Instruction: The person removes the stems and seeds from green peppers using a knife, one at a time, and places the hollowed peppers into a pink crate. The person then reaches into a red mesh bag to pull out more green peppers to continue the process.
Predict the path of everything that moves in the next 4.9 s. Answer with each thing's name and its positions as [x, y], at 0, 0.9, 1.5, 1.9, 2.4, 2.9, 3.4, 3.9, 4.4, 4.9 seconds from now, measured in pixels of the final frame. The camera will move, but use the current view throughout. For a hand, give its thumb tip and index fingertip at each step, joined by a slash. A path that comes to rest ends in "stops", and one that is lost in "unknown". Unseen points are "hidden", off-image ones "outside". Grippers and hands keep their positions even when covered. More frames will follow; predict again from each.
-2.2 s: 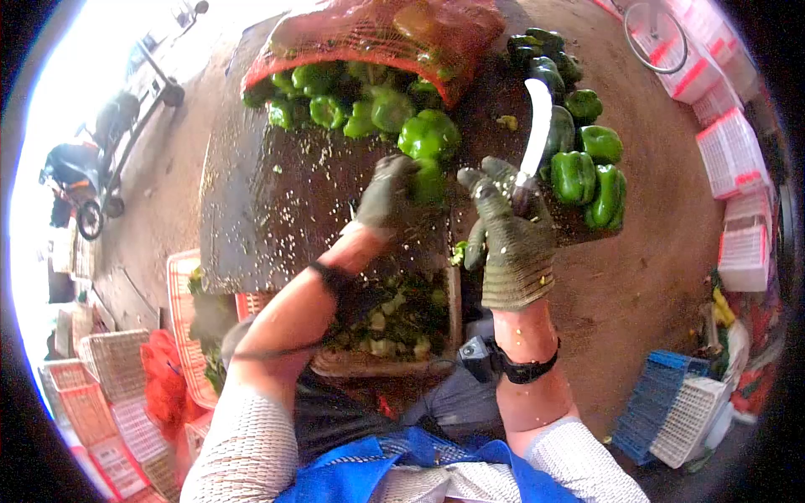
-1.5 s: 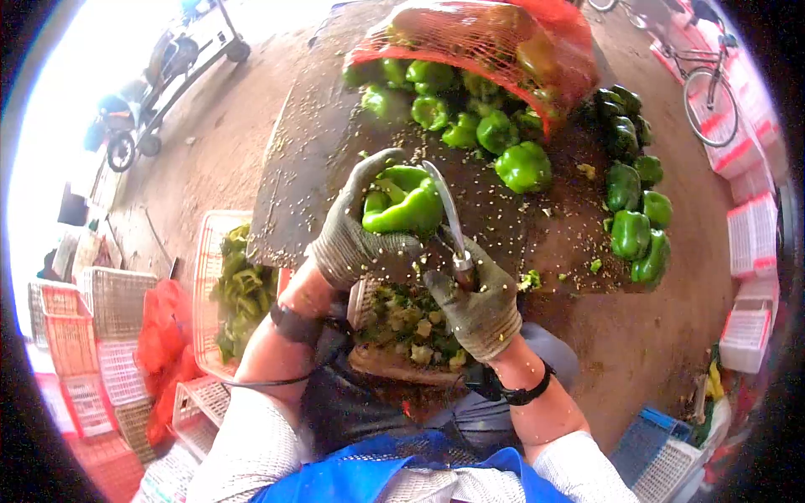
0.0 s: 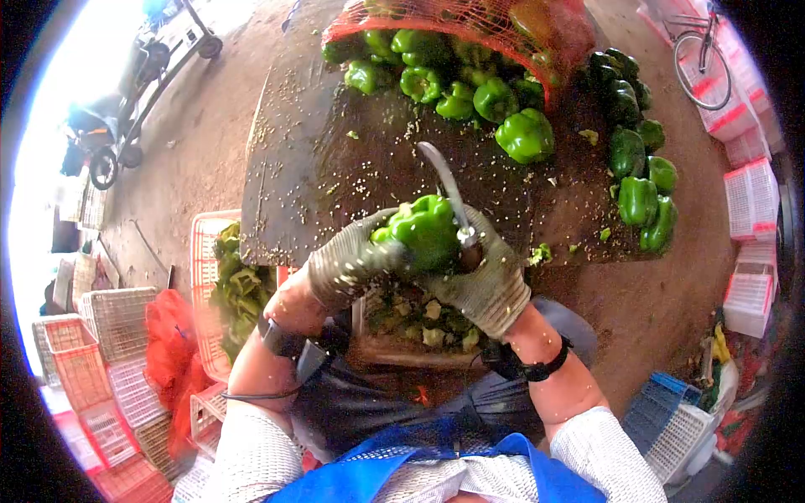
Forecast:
curved knife: [455, 201] [474, 193] [479, 182] [493, 187] [525, 187] [465, 218] [456, 211] [441, 237] [429, 237] [419, 246]
green pepper: [423, 234] [442, 246] [457, 257] [463, 248] [482, 233] [443, 285] [437, 278] [441, 303] [429, 316] [427, 303]
green pepper half: hidden hidden [387, 286] [376, 205] stops
left hand: [401, 232]/[419, 209] [452, 283]/[430, 229] [360, 318]/[397, 291] [341, 188]/[347, 173] [476, 268]/[471, 214] [448, 320]/[472, 290] [436, 334]/[458, 282] [456, 338]/[462, 314] [422, 366]/[448, 334] [430, 326]/[442, 312]
right hand: [418, 276]/[441, 204] [451, 274]/[461, 211] [471, 260]/[446, 226] [479, 245]/[457, 226] [479, 235]/[472, 212] [443, 287]/[436, 252] [446, 293]/[435, 247] [446, 300]/[438, 275] [437, 322]/[413, 277] [421, 305]/[424, 287]

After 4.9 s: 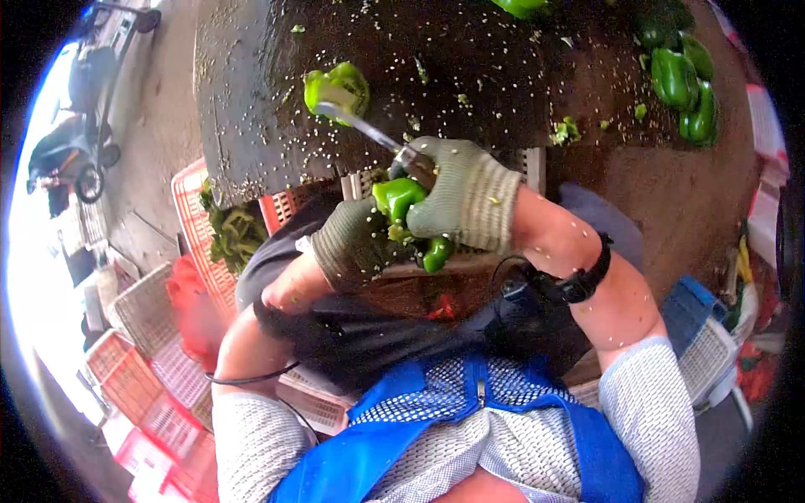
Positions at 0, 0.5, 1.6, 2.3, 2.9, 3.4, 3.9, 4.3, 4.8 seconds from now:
curved knife: [380, 138] [388, 131] [373, 150] [379, 83] [323, 193] [466, 55] [489, 30] [534, 9] [552, 8]
green pepper: [409, 214] [423, 266] [412, 260] [389, 154] [360, 165] [429, 177] [431, 144] [473, 97] [477, 96]
left hand: [419, 243]/[436, 220] [439, 288]/[439, 228] [414, 296]/[439, 259] [360, 145]/[417, 139] [302, 189]/[376, 170] [449, 298]/[465, 241] [403, 204]/[405, 182] [230, 113]/[261, 105] [372, 142]/[378, 139]
right hand: [395, 221]/[399, 193] [424, 243]/[407, 219] [403, 255]/[384, 206] [382, 192]/[384, 105] [401, 197]/[382, 147] [453, 172]/[463, 124] [463, 130]/[467, 100] [502, 93]/[499, 96] [500, 96]/[506, 66]

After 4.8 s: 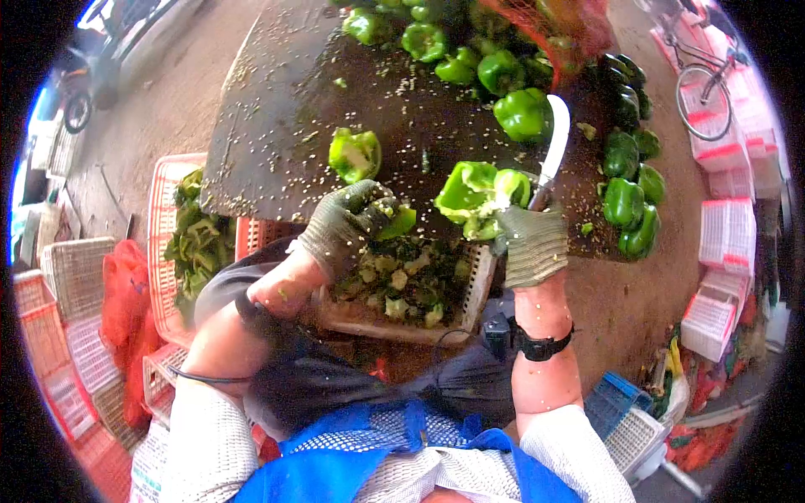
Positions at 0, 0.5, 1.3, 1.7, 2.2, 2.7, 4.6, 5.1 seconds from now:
curved knife: [553, 151] [591, 163] [531, 152] [548, 148] [526, 156] [559, 162] [539, 119] [466, 157]
green pepper: [482, 199] [513, 198] [480, 201] [165, 217] hidden hidden hidden hidden
green pepper half: [355, 155] [355, 155] [355, 155] [355, 155] [348, 154] [331, 154] [514, 190] [410, 158]
left hand: [388, 208]/[393, 206] [417, 186]/[424, 172] [449, 185]/[464, 175] [164, 241]/[164, 225] [311, 156]/[317, 144] [328, 160]/[334, 154] [413, 232]/[433, 236] [391, 174]/[403, 156]
right hand: [499, 203]/[507, 182] [526, 200]/[538, 179] [505, 204]/[519, 185] [482, 225]/[492, 201] [467, 209]/[470, 187] [509, 219]/[509, 191] [530, 195]/[506, 191] [456, 218]/[429, 194]

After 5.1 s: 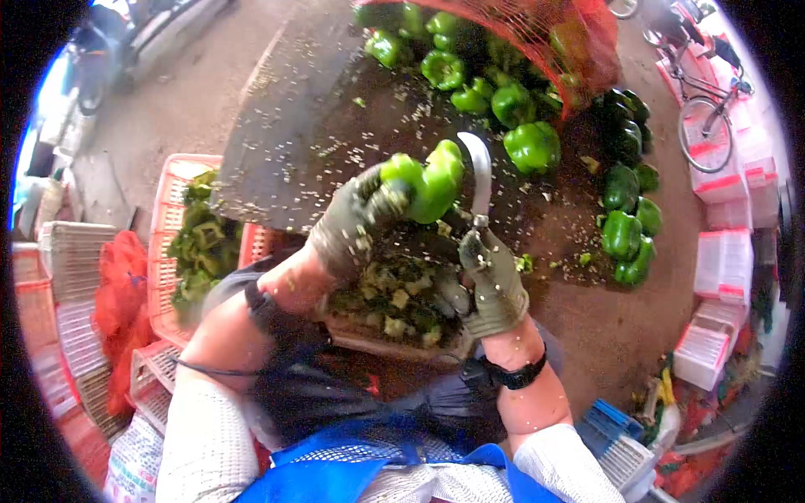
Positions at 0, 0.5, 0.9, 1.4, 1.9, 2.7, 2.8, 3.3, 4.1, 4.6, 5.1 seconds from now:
curved knife: [482, 186] [547, 195] [587, 201] [636, 202] [633, 206] [551, 176] [535, 181] [460, 201] [463, 198] [504, 184] [497, 184]
green pepper half: [425, 182] [180, 234] hidden hidden hidden hidden hidden hidden hidden hidden hidden
large green pepper: [532, 147] [532, 147] [532, 147] [539, 149] [526, 154] [445, 210] [428, 186] [431, 172] [373, 144] [438, 227] [423, 236]
left hand: [412, 196]/[422, 180] [164, 250]/[155, 234] [164, 219]/[157, 196] [543, 167]/[557, 143] [566, 159]/[559, 140] [487, 235]/[466, 149] [461, 182]/[446, 132] [482, 232]/[446, 99] [321, 124]/[365, 111] [426, 170]/[468, 199] [456, 261]/[449, 184]
right hand: [470, 242]/[445, 218] [502, 245]/[492, 222] [532, 252]/[526, 227] [599, 216]/[591, 204] [592, 223]/[590, 210] [507, 223]/[504, 206] [494, 233]/[492, 215] [437, 266]/[443, 251] [438, 262]/[437, 243] [445, 279]/[489, 193] [450, 282]/[477, 211]

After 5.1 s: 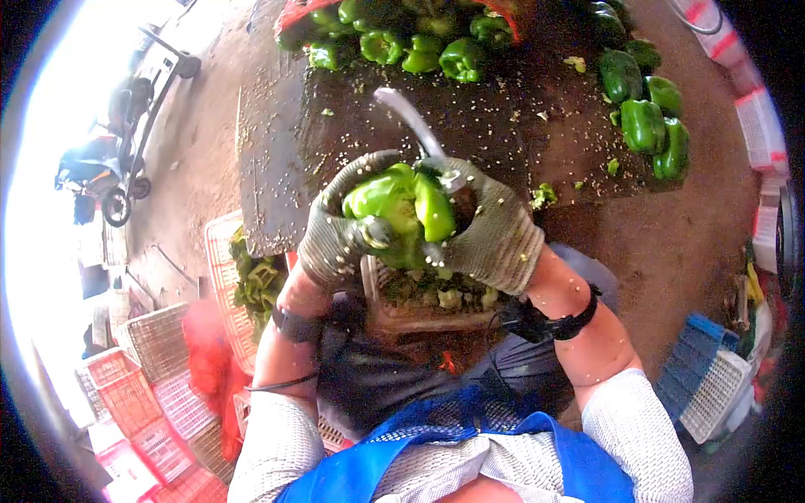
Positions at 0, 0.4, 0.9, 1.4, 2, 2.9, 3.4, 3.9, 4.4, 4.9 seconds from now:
curved knife: [424, 136] [462, 113] [461, 101] [140, 150] [221, 164] [406, 119] [400, 142] [412, 152] [416, 131] [396, 145]
large green pepper: [400, 211] [363, 189] [271, 176] [293, 184] [230, 189] [398, 181] [409, 193] [412, 205] [399, 176] [399, 197]
left hand: [390, 231]/[391, 156] [287, 173]/[355, 146] [250, 193]/[281, 173] [269, 160]/[282, 146] [207, 194]/[224, 170] [402, 195]/[394, 166] [377, 158]/[390, 158] [412, 222]/[428, 189] [400, 184]/[405, 162] [402, 199]/[404, 180]
right hand: [415, 249]/[419, 170] [451, 211]/[443, 166] [477, 181]/[461, 172] [239, 245]/[241, 199] [247, 261]/[257, 180] [384, 216]/[398, 149] [399, 230]/[410, 166] [408, 234]/[420, 169] [398, 238]/[417, 143] [392, 247]/[402, 159]

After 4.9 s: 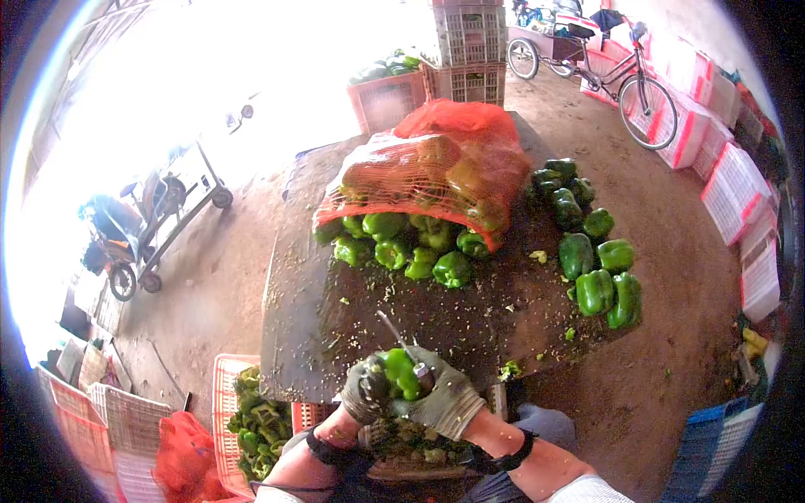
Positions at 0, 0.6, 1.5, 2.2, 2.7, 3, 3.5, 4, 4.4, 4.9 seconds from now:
curved knife: [400, 342] [407, 344] [420, 334] [421, 312] [415, 331] [402, 336] [425, 331] [422, 333] [393, 338] [404, 345]
large green pepper: [399, 373] [405, 372] [412, 364] [411, 362] [404, 377] [393, 385] [413, 360] [411, 369] [398, 366] [410, 373]
left hand: [400, 375]/[402, 363] [392, 377]/[408, 363] [420, 367]/[418, 356] [364, 356]/[371, 342] [239, 405]/[237, 391] [324, 405]/[324, 385] [404, 381]/[403, 348] [401, 395]/[405, 371] [406, 363]/[401, 345] [402, 348]/[413, 339]
right hand: [393, 404]/[403, 351] [402, 400]/[420, 346] [410, 399]/[429, 341] [417, 375]/[419, 352] [408, 389]/[411, 364] [392, 403]/[393, 359] [407, 395]/[422, 340] [399, 401]/[414, 344] [392, 399]/[416, 339] [401, 402]/[424, 342]

